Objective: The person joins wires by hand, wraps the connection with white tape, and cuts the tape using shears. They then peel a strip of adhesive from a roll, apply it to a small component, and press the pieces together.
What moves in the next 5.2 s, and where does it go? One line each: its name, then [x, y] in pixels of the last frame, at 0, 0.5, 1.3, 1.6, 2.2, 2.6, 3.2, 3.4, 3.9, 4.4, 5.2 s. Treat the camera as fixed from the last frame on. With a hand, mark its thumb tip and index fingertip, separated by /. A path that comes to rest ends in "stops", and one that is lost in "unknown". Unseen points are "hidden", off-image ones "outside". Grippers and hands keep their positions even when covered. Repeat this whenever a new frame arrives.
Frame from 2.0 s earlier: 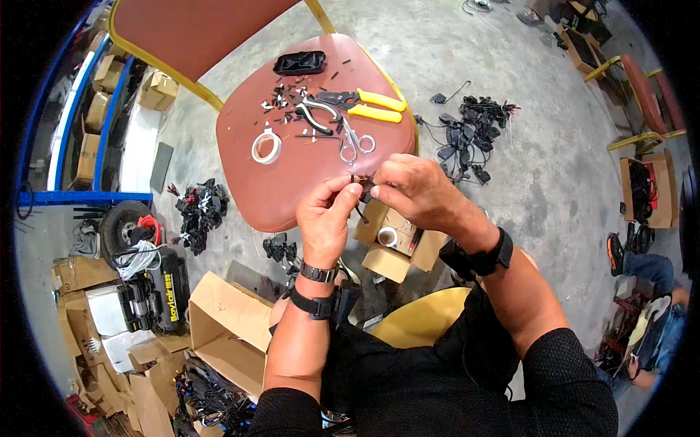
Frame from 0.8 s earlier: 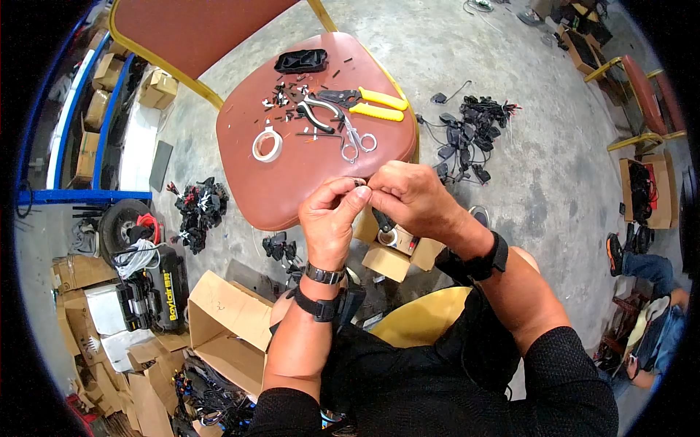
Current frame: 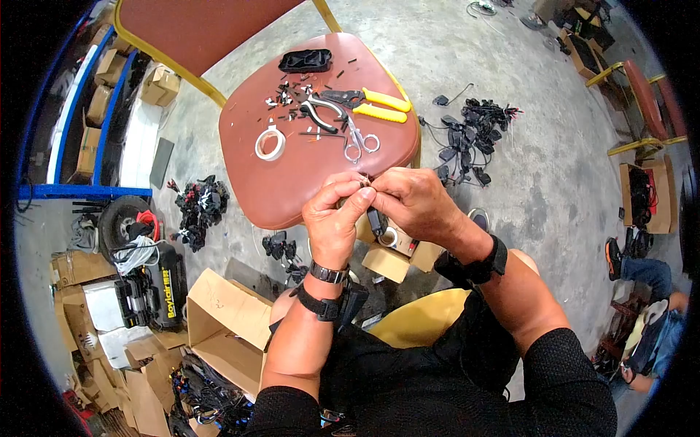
black cable assembly with plastic modules: [376, 221] [380, 220] [379, 228] [380, 232] [378, 229] [380, 236] [377, 241] [377, 242] [380, 227] [375, 243] [372, 232]
left hand: [368, 195]/[366, 187] [372, 196]/[368, 188] [378, 210]/[375, 203] [381, 213]/[379, 208] [378, 207]/[374, 201] [379, 214]/[377, 210] [378, 216]/[378, 211] [379, 218]/[379, 212] [380, 208]/[377, 201] [375, 216]/[375, 211] [372, 212]/[369, 207]
right hand: [372, 196]/[379, 195] [375, 197]/[380, 194] [390, 190]/[383, 184] [388, 196]/[391, 194] [392, 199]/[393, 193] [391, 198]/[385, 192] [390, 205]/[390, 201] [390, 206]/[390, 202] [393, 196]/[390, 194] [383, 204]/[384, 198] [387, 203]/[386, 197]

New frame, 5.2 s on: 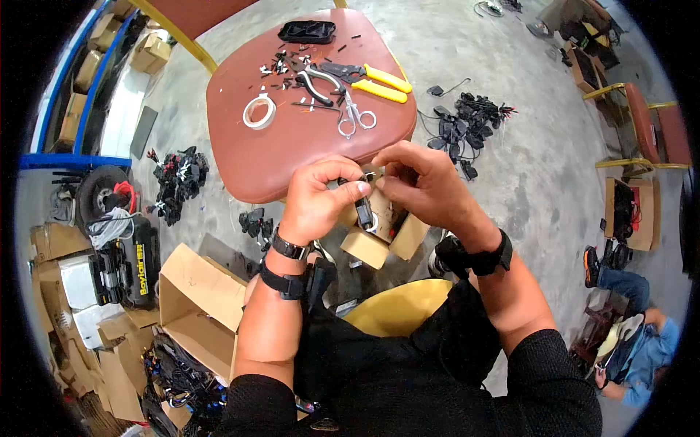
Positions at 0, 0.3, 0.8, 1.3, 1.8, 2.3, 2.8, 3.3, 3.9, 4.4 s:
black cable assembly with plastic modules: [363, 211] [366, 224] [372, 212] [373, 228] [373, 211] [374, 227] [380, 212] [370, 216] [371, 233] [363, 231]
left hand: [364, 190]/[361, 185] [366, 199]/[364, 195] [375, 196]/[374, 187] [370, 197]/[368, 194] [376, 193]/[374, 187] [370, 197]/[368, 196] [376, 197]/[371, 192] [360, 191]/[359, 187] [376, 207]/[375, 204] [360, 193]/[361, 190]
right hand: [383, 182]/[383, 175] [377, 184]/[377, 179] [388, 185]/[387, 187] [380, 181]/[383, 176] [390, 185]/[387, 185] [385, 181]/[388, 176] [393, 182]/[394, 183] [380, 179]/[379, 167] [388, 188]/[389, 188] [385, 181]/[380, 170]

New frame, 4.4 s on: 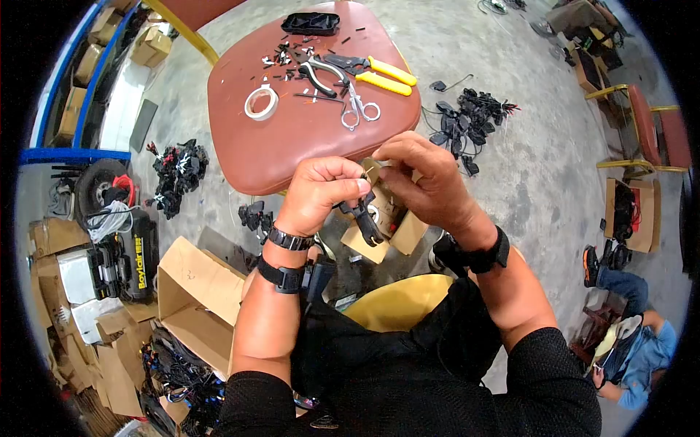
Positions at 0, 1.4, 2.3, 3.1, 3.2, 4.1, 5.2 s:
black cable assembly with plastic modules: [366, 223] [368, 230] [371, 229] [370, 222] [372, 224] [366, 219] [377, 188]
left hand: [364, 185]/[365, 182] [369, 197]/[369, 192] [367, 188]/[369, 184] [362, 181]/[363, 178] [364, 182]/[366, 178] [357, 180]/[358, 178] [376, 168]/[372, 167]
right hand: [389, 172]/[385, 161] [387, 184]/[387, 180] [386, 175]/[378, 152] [393, 171]/[385, 140] [390, 170]/[380, 143] [390, 170]/[378, 147] [383, 154]/[370, 141]

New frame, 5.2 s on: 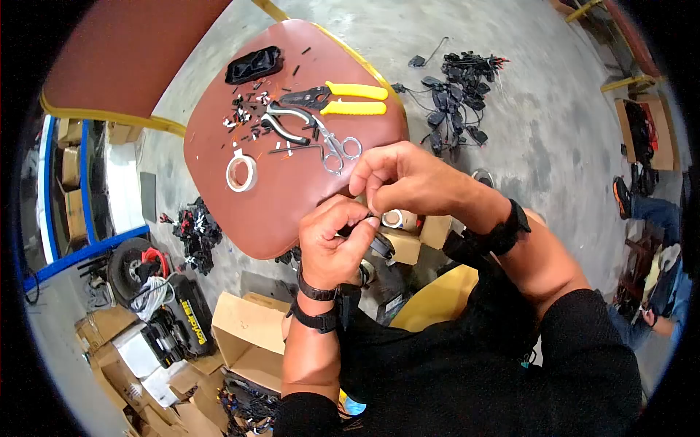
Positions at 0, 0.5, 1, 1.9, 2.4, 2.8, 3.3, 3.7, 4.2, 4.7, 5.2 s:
black cable assembly with plastic modules: [380, 243] [374, 258] [384, 282] [376, 246] [381, 281] [383, 283] [387, 285] [382, 270] [377, 285] [380, 261] [377, 280]
left hand: [372, 220]/[368, 221] [347, 218]/[353, 218] [363, 242]/[363, 239] [367, 225]/[364, 225] [366, 243]/[366, 236] [372, 245]/[372, 239] [380, 252]/[376, 250] [361, 236]/[361, 234] [357, 243]/[360, 237] [370, 234]/[366, 233] [359, 239]/[359, 233]
right hand: [374, 205]/[356, 194] [370, 207]/[359, 198] [373, 232]/[368, 225] [381, 211]/[366, 208] [388, 247]/[378, 232] [388, 246]/[386, 237] [384, 247]/[382, 242] [371, 223]/[370, 220] [369, 242]/[366, 240] [377, 222]/[375, 218] [375, 228]/[371, 225]

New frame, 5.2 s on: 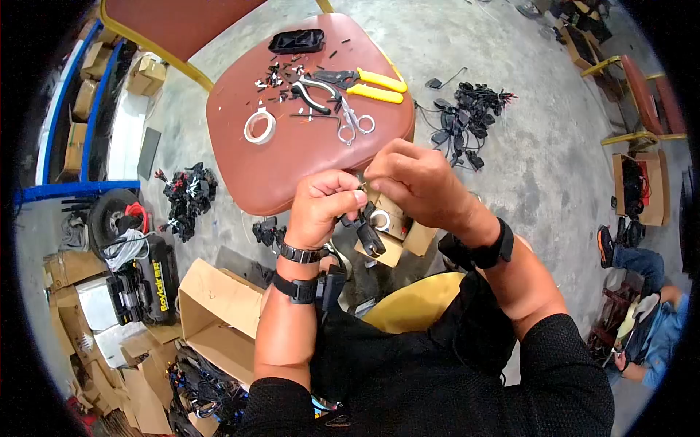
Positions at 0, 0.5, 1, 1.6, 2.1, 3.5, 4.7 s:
black cable assembly with plastic modules: [369, 235] [368, 239] [382, 214] [367, 229] [377, 224] [378, 197] [382, 206]
left hand: [360, 194]/[360, 191] [361, 199]/[361, 197] [374, 191]/[372, 189] [357, 190]/[360, 187] [370, 196]/[366, 192] [360, 183]/[354, 159] [364, 193]/[360, 174]
right hand: [379, 181]/[376, 176] [378, 192]/[378, 190] [382, 175]/[382, 177] [370, 182]/[369, 180] [381, 184]/[382, 182] [389, 190]/[382, 184] [390, 194]/[381, 191]

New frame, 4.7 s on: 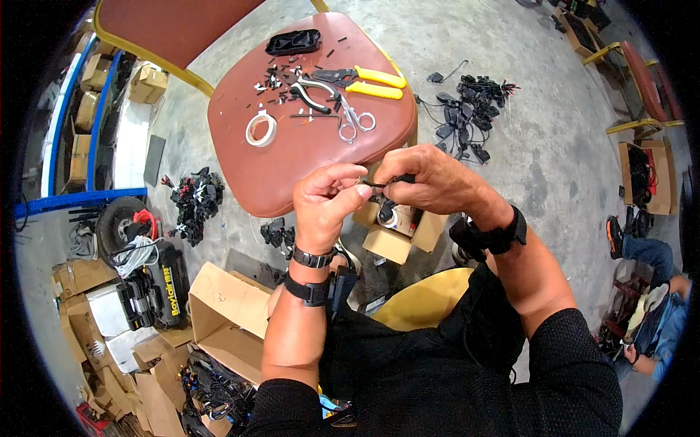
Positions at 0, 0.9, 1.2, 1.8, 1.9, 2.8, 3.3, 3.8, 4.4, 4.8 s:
black cable assembly with plastic modules: [385, 203] [383, 201] [381, 202] [384, 200] [384, 201] [357, 158] [342, 129] [352, 126] [358, 143] [359, 140]
left hand: [366, 192]/[362, 172] [361, 187]/[356, 177] [360, 188]/[355, 182] [366, 183]/[362, 171] [366, 183]/[363, 171] [335, 146]/[334, 144] [321, 120]/[324, 118] [328, 123]/[327, 116] stops
right hand: [392, 191]/[383, 188] [393, 189]/[387, 184] [391, 189]/[385, 184] [380, 182]/[383, 176] [379, 182]/[385, 176] [352, 141]/[354, 134] [337, 116]/[339, 110] [348, 107]/[345, 100] [343, 123]/[342, 122] [345, 123]/[344, 120]

